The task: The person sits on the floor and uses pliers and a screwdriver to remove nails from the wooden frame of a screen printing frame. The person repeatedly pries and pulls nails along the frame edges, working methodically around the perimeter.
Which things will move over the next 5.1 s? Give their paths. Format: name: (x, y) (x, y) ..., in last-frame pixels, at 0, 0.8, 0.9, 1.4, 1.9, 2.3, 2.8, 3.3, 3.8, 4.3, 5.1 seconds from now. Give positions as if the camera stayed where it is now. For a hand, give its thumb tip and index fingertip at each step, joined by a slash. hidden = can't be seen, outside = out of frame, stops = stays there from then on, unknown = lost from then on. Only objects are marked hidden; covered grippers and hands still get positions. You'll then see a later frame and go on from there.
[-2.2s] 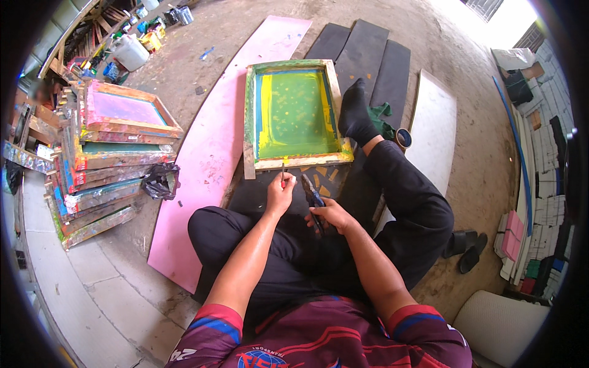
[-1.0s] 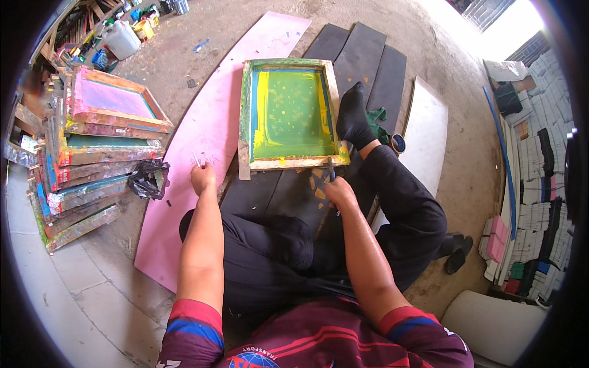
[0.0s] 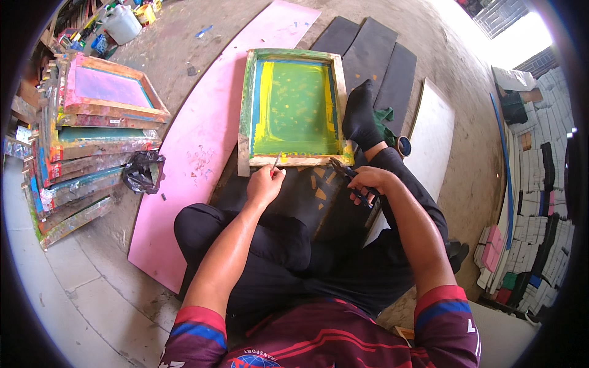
dark-handled pliers: (352, 177) (359, 172) (356, 176) (342, 180) (315, 197) (301, 197) (316, 200) (336, 186) (341, 182) (342, 180) (350, 184)
red-handled screwdriver: (274, 167) (284, 168) (285, 168) (286, 167) (285, 170) (270, 166) (190, 160) (308, 176) (321, 170) (320, 168) (323, 177)
left hand: (284, 171)/(277, 175) (294, 169)/(287, 173) (295, 169)/(288, 173) (296, 171)/(288, 173) (299, 173)/(300, 174) (283, 168)/(281, 174) (194, 156)/(196, 165) (307, 176)/(311, 187) (323, 172)/(318, 181) (323, 174)/(316, 176) (329, 180)/(325, 190)
right hand: (349, 185)/(350, 186) (352, 174)/(358, 183) (350, 180)/(357, 189) (340, 186)/(347, 192) (309, 208)/(317, 218) (296, 208)/(302, 212) (313, 208)/(313, 215) (329, 192)/(325, 194) (333, 191)/(328, 193) (335, 187)/(330, 188) (345, 190)/(342, 189)

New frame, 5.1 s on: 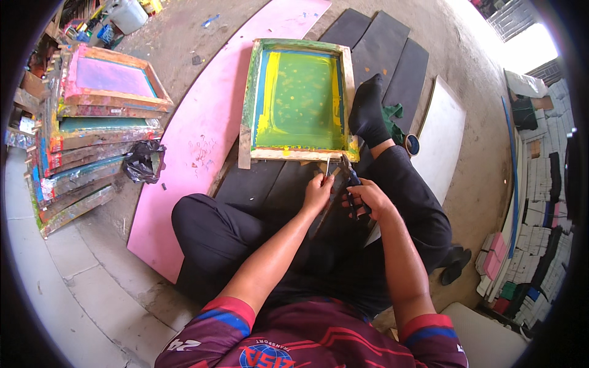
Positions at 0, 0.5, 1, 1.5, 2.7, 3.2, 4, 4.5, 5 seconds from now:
dark-handled pliers: (353, 181) (353, 172) (352, 170) (352, 171) (347, 177) (340, 180) (340, 179) (335, 178) (335, 175)
red-handled screwdriver: (327, 172) (340, 171) (339, 169) (338, 172) (330, 172) (323, 171) (328, 176) (308, 169) (295, 166)
left hand: (332, 176)/(328, 186) (349, 177)/(349, 169) (348, 180)/(349, 170) (347, 179)/(348, 169) (338, 175)/(340, 173) (331, 175)/(333, 172) (334, 177)/(327, 178) (316, 172)/(312, 170) (305, 169)/(304, 171)
right hand: (348, 187)/(345, 186) (348, 178)/(350, 185) (347, 177)/(350, 186) (348, 178)/(348, 182) (345, 186)/(342, 185) (343, 185)/(330, 185) (338, 181)/(329, 185) (328, 183)/(322, 190) (331, 184)/(334, 188)

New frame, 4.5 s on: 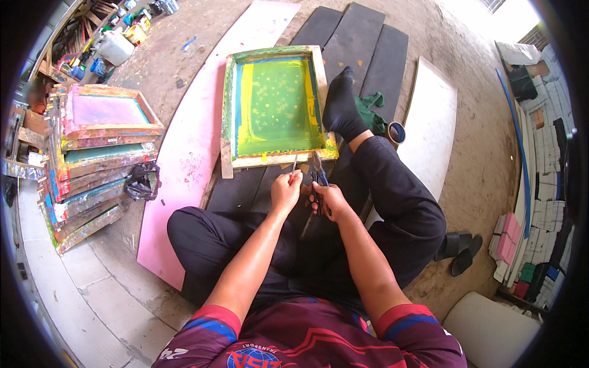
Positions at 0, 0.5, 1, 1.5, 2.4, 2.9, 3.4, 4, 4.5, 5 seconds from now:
dark-handled pliers: (320, 178) (321, 174) (279, 190) (266, 195) (329, 172) (335, 168) (340, 166) (326, 177) (317, 181) (311, 181)
red-handled screwdriver: (293, 172) (278, 170) (246, 162) (225, 161) (248, 163) (262, 172) (266, 174) (269, 173) (273, 172) (274, 172)
left hand: (300, 174)/(297, 172) (288, 172)/(289, 174) (255, 169)/(260, 172) (236, 164)/(236, 166) (259, 164)/(257, 173) (273, 174)/(270, 184) (276, 177)/(273, 184) (279, 178)/(276, 185) stops
right hand: (314, 183)/(309, 191) (318, 184)/(322, 188) (281, 203)/(288, 198) (265, 209)/(270, 211) (329, 179)/(330, 182) (334, 173)/(336, 176) (336, 169)/(339, 179) (323, 189)/(327, 191) (307, 189)/(310, 192) (302, 188)/(305, 190)

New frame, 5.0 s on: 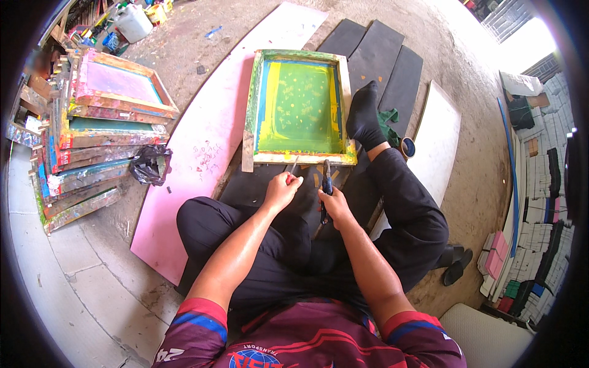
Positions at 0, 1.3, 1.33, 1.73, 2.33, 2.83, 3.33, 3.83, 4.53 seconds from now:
right hand: (318, 190)/(319, 192) (324, 183)/(321, 197) (326, 181)/(322, 197) (334, 178)/(323, 199) (337, 178)/(318, 196) (322, 192)/(320, 194) (323, 188)/(339, 183) (320, 192)/(337, 183) (321, 194)/(322, 190)

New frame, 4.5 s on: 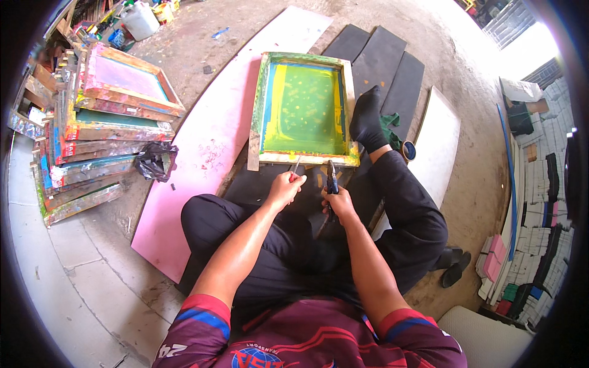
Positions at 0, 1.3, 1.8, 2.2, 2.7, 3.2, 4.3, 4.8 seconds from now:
dark-handled pliers: (332, 182) (343, 176) (342, 176) (343, 180) (342, 177) (254, 167) (227, 164) (248, 167)
red-handled screwdriver: (294, 170) (297, 173) (297, 174) (298, 174) (296, 173) (215, 143) (201, 144) (204, 146)
left hand: (305, 176)/(300, 184) (308, 177)/(301, 184) (308, 178)/(302, 186) (308, 179)/(302, 186) (306, 175)/(302, 182) (226, 142)/(233, 144) (212, 140)/(212, 148) (216, 140)/(216, 153)
right hand: (323, 195)/(324, 191) (355, 186)/(346, 172) (356, 188)/(358, 188) (349, 188)/(352, 186) (345, 188)/(350, 185) (252, 175)/(252, 174) (226, 166)/(229, 167) (248, 174)/(248, 174)

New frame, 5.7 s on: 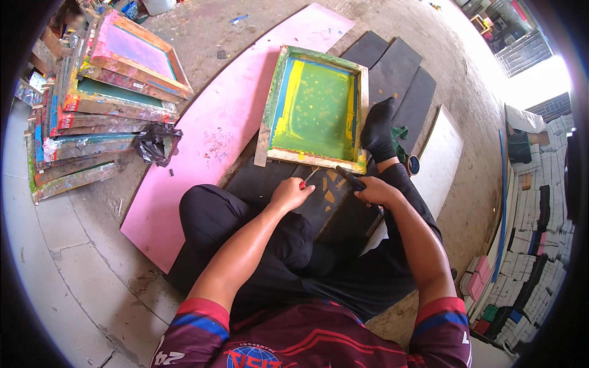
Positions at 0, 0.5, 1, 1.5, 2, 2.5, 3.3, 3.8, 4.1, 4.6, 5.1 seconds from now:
dark-handled pliers: (354, 182) (353, 178) (351, 183) (338, 192) (324, 200) (355, 183) (364, 172) (352, 180) (350, 179) (324, 189) (264, 169)
red-handled screwdriver: (306, 181) (309, 183) (312, 184) (303, 172) (293, 169) (207, 139) (247, 144) (255, 145) (263, 148) (289, 163) (225, 140)
left hand: (314, 187)/(298, 192) (318, 189)/(302, 194) (319, 190)/(304, 195) (314, 178)/(311, 182) (304, 173)/(301, 177) (220, 139)/(219, 146) (260, 146)/(254, 156) (266, 147)/(260, 158) (276, 151)/(271, 163) (302, 169)/(301, 171) (239, 145)/(240, 148)
right hand: (355, 194)/(355, 188) (354, 189)/(360, 186) (354, 192)/(362, 191) (339, 201)/(345, 198) (324, 211)/(326, 214) (353, 189)/(354, 192) (363, 175)/(365, 185) (352, 189)/(361, 199) (349, 189)/(359, 194) (323, 200)/(330, 205) (265, 181)/(277, 186)

